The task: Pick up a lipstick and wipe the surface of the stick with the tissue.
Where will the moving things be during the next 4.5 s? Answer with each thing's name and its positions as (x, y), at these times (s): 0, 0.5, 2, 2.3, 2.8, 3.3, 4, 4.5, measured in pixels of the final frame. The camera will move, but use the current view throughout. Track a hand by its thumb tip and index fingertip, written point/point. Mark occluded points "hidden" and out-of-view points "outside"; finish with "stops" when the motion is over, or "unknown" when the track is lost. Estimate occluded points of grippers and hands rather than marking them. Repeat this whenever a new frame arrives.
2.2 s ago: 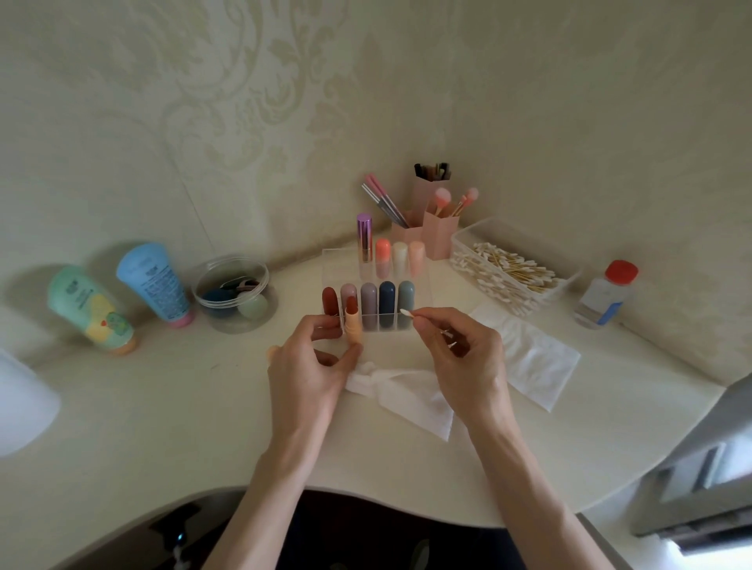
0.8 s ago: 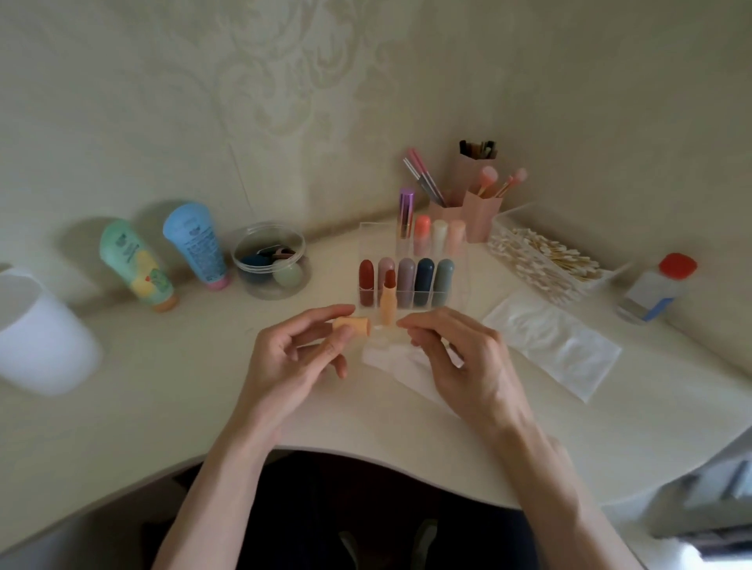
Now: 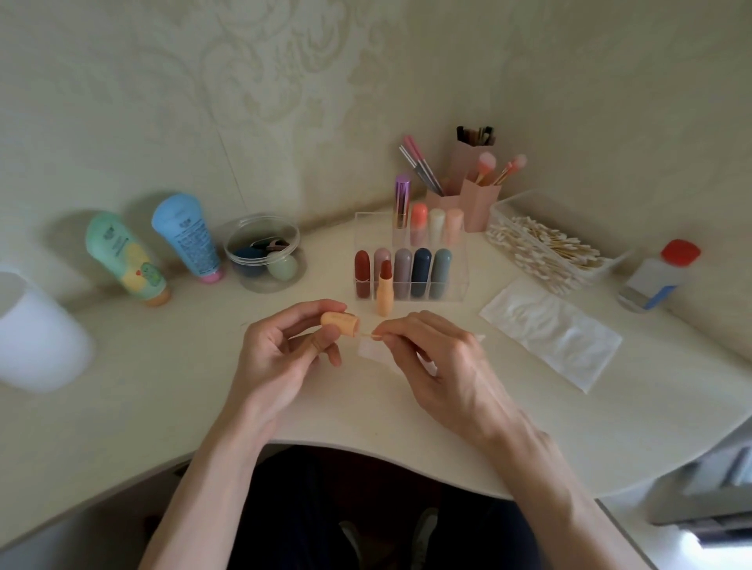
peach lipstick tube: (384, 290) (384, 290) (384, 290) (384, 290) (384, 290) (373, 282) (342, 315) (335, 317)
peach lipstick cap: (340, 322) (345, 327) (439, 317) (438, 315) (345, 313) (295, 318) (283, 330) (273, 329)
cotton swab: (369, 335) (375, 325) (538, 313) (546, 322) (548, 329) stops
left hand: (340, 328)/(342, 310) (344, 332)/(348, 312) (434, 321)/(439, 312) (433, 329)/(437, 307) (349, 322)/(349, 309) (335, 318)/(325, 305) (329, 304)/(332, 290) (332, 314)/(327, 313)
right hand: (394, 332)/(383, 328) (399, 323)/(392, 321) (545, 323)/(542, 314) (554, 329)/(551, 324) (405, 308)/(414, 301) (367, 291)/(379, 303) (350, 337)/(362, 317) (343, 336)/(353, 317)

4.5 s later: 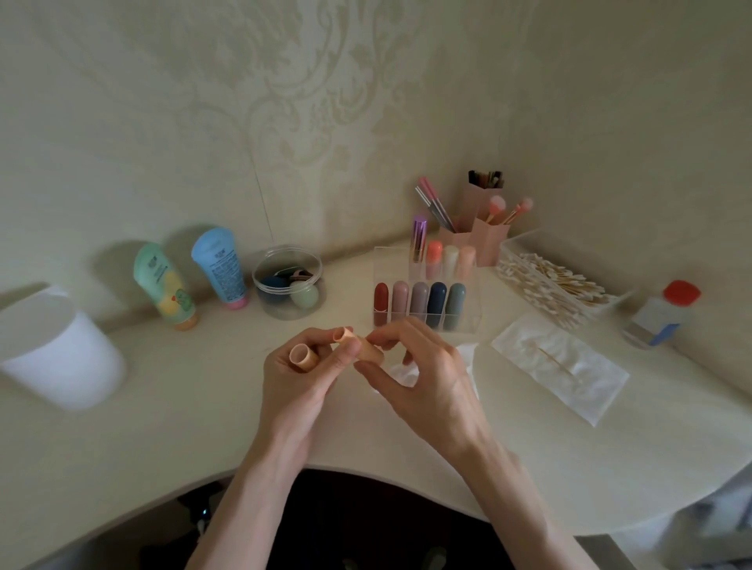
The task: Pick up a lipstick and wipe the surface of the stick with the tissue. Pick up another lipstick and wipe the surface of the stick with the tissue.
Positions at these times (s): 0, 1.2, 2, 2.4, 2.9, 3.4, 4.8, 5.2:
peach lipstick tube: (358, 346) (407, 353) (444, 333) (484, 299) (473, 315) stops
peach lipstick cap: (303, 356) (370, 350) (422, 319) (496, 277) (476, 294) hidden (479, 297) (479, 297)
grey-blue lipstick tube: (454, 313) (454, 313) (454, 313) (454, 313) (454, 313) (461, 282) (405, 332) (402, 327)
grey-blue lipstick cap: (457, 293) (457, 293) (457, 293) (457, 293) (457, 293) (473, 265) (325, 339) hidden
left hand: (358, 343)/(351, 342) (387, 360)/(382, 346) (406, 356)/(386, 323) (369, 331)/(369, 324) (378, 341)/(383, 333) (375, 345)/(381, 334) (322, 347)/(326, 314) (353, 337)/(346, 318)
right hand: (364, 364)/(374, 346) (402, 360)/(403, 338) (428, 334)/(436, 314) (486, 291)/(486, 287) (468, 309)/(478, 294) (463, 279)/(472, 264) (413, 348)/(417, 326) (410, 344)/(413, 323)

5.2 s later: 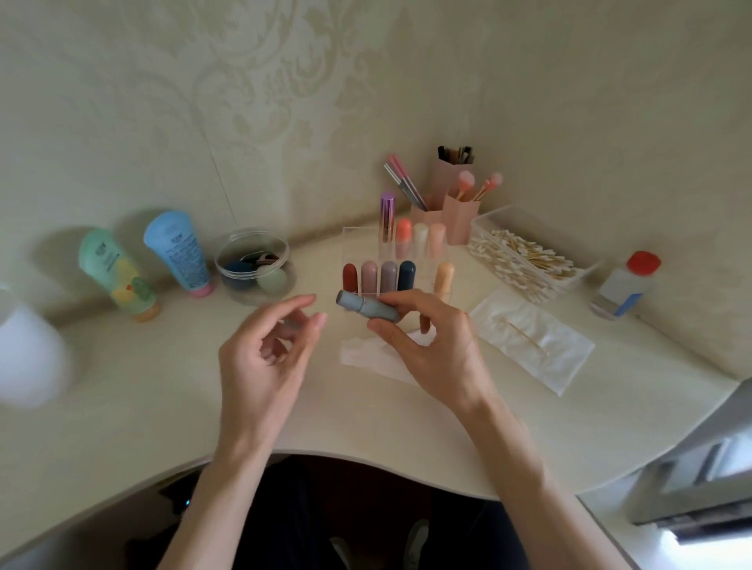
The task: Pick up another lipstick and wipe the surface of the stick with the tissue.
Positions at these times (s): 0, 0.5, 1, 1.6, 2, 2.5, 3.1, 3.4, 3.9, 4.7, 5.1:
grey-blue lipstick tube: (369, 307) (359, 320) (351, 321) (345, 316) (337, 312) (297, 305) (339, 310) (353, 312) (360, 307) (367, 319) (363, 316)
folded white tissue: (380, 356) (380, 356) (380, 356) (380, 356) (380, 356) (373, 359) (401, 320) (399, 324) (380, 338) (380, 321) (392, 343)
left hand: (318, 319)/(311, 300) (339, 310)/(341, 304) (335, 313)/(341, 307) (332, 311)/(341, 302) (357, 330)/(356, 313) (317, 320)/(317, 325) (346, 333)/(354, 329) (353, 336)/(366, 332) (360, 345)/(375, 339) (359, 343)/(381, 337) (349, 341)/(376, 343)
right hand: (378, 324)/(380, 302) (370, 332)/(368, 327) (374, 320)/(365, 345) (367, 331)/(370, 323) (394, 306)/(376, 315) (354, 364)/(360, 342) (411, 308)/(401, 300) (405, 312)/(398, 304) (389, 317)/(386, 312) (371, 331)/(369, 321) (402, 323)/(372, 329)

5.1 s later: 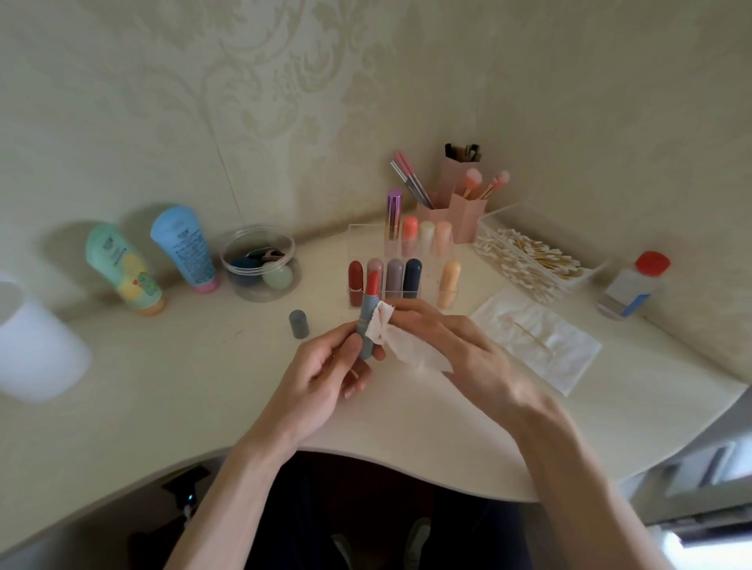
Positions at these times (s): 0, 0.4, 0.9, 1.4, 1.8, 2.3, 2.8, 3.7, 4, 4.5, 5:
grey-blue lipstick tube: (369, 314) (373, 318) (377, 322) (379, 315) (383, 316) (396, 309) (393, 306) (397, 313) (393, 310) stops
folded white tissue: (402, 340) (402, 346) (407, 360) (409, 353) (412, 359) (423, 351) (418, 348) (425, 352) (415, 351) stops
left hand: (355, 338)/(381, 341) (360, 341)/(384, 351) (366, 341)/(383, 366) (392, 346)/(384, 334) (390, 351)/(382, 355) (406, 351)/(389, 323) (383, 343)/(398, 332) (411, 355)/(396, 323) (384, 348)/(396, 332) (398, 354)/(383, 340) (399, 353)/(387, 336)
right hand: (408, 320)/(378, 326) (381, 334)/(379, 331) (384, 330)/(379, 344) (380, 329)/(377, 330) (383, 333)/(378, 332) (396, 315)/(392, 318) (395, 321)/(387, 328) (401, 317)/(396, 314) (395, 324)/(390, 326) stops

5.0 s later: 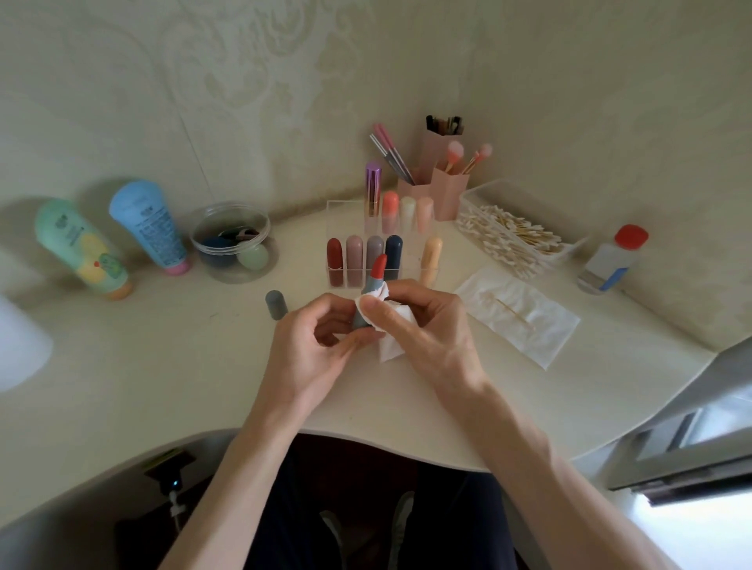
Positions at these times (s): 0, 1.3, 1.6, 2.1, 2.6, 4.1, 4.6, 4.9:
grey-blue lipstick tube: (370, 290) (375, 289) (377, 288) (360, 298) (338, 282) (349, 280) stops
folded white tissue: (392, 327) (394, 327) (395, 330) (391, 325) (407, 317) (412, 320) (383, 318) (373, 329)
left hand: (380, 332)/(367, 315) (379, 334)/(363, 315) (364, 321)/(384, 302) (372, 342)/(365, 318) (350, 317)/(345, 290) (358, 302)/(344, 282) (265, 310)/(256, 280) (287, 308)/(278, 289)
right hand: (371, 302)/(369, 300) (378, 296)/(373, 296) (377, 298)/(373, 298) (376, 302)/(372, 303) (397, 291)/(394, 291) (399, 291)/(400, 284) (357, 327)/(378, 315) (363, 331)/(364, 321)

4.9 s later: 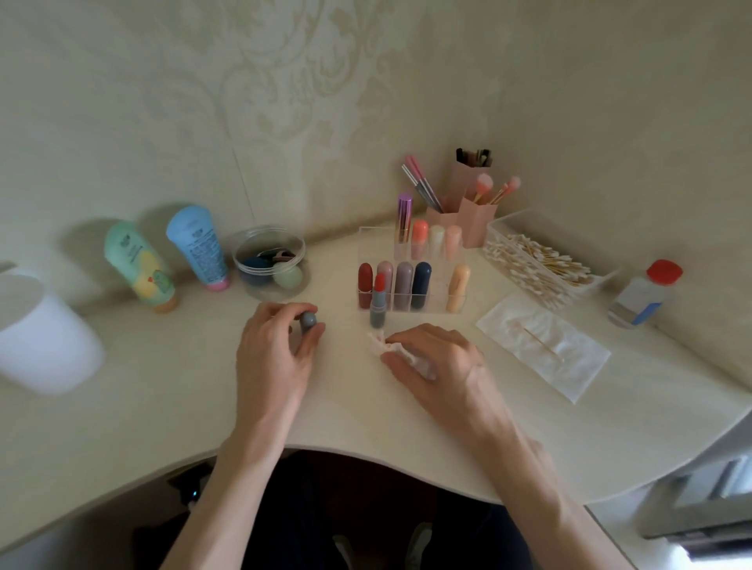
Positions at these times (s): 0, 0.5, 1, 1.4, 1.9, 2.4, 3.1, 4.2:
grey-blue lipstick cap: (308, 321) (341, 330) (340, 325) (356, 333) (368, 330) (374, 329) stops
folded white tissue: (401, 353) (405, 332) (391, 385) (393, 397) (403, 387) (397, 394) stops
left hand: (318, 327)/(310, 309) (341, 332)/(349, 320) (346, 326)/(347, 315) (360, 343)/(358, 320) (368, 338)/(369, 323) (370, 341)/(367, 334) (364, 329)/(378, 332) (367, 325)/(380, 326)
right hand: (390, 354)/(392, 344) (407, 321)/(399, 325) (378, 349)/(363, 328) (372, 356)/(367, 346) (388, 344)/(381, 339) (394, 342)/(386, 335) stops

